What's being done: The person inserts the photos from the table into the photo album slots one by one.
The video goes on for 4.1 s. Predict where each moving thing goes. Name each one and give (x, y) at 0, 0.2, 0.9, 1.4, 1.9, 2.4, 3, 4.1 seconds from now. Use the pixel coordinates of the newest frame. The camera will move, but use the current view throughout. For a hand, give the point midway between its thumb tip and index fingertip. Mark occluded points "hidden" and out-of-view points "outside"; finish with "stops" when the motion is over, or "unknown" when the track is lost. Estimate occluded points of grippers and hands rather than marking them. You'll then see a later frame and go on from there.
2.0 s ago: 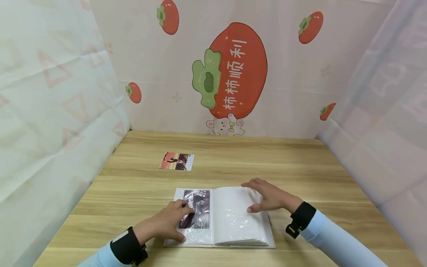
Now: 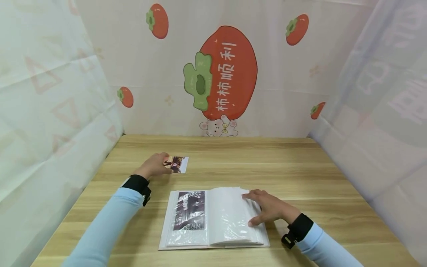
color photo of a runner: (174, 165) (174, 165) (174, 164) (170, 167) (171, 164) (173, 160) (186, 153) (208, 172)
left hand: (166, 164) (162, 165) (158, 168) (154, 170) (149, 166) (154, 163) (166, 158) (186, 180)
right hand: (242, 211) (243, 211) (243, 212) (242, 211) (242, 211) (243, 211) (243, 211) (238, 184)

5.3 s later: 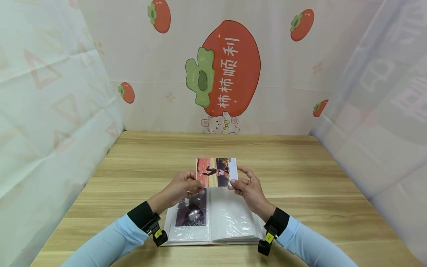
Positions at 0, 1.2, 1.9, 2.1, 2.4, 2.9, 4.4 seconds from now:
color photo of a runner: (217, 172) (234, 161) (239, 159) (238, 161) (237, 161) (233, 164) (231, 175)
left hand: (197, 185) (220, 233) stops
right hand: (232, 174) (249, 163) (253, 155) (250, 156) (249, 157) (245, 159) (237, 162)

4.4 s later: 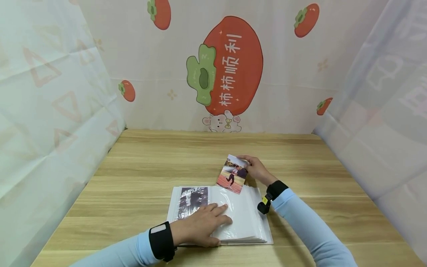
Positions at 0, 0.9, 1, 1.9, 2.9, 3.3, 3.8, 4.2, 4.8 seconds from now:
color photo of a runner: (233, 174) (230, 182) (230, 183) (230, 191) (232, 205) (231, 209) (231, 210) (227, 210) (227, 210)
left hand: (224, 234) (223, 234) (223, 234) (223, 235) (224, 235) (224, 236) (224, 235) (223, 234) (201, 227)
right hand: (239, 162) (233, 167) (232, 168) (232, 175) (229, 188) (229, 191) (229, 189) (233, 191) (247, 208)

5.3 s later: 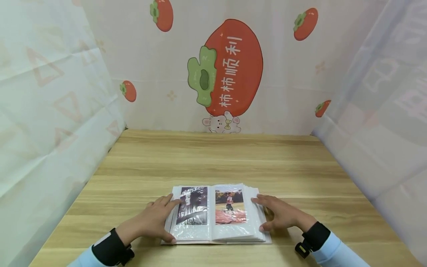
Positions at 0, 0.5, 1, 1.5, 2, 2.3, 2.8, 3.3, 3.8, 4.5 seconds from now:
white photo album: (214, 214) (214, 214) (214, 214) (214, 214) (214, 214) (213, 214) (200, 214) (203, 213) (221, 215) (223, 214)
left hand: (175, 222) (170, 226) (172, 213) (171, 210) (166, 210) (165, 209) (154, 202) (167, 191) (197, 190) (220, 201)

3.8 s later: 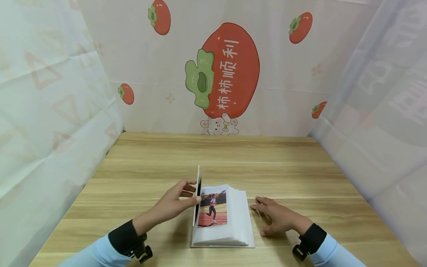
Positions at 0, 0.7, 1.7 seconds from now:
left hand: (195, 191) (218, 201) (176, 216)

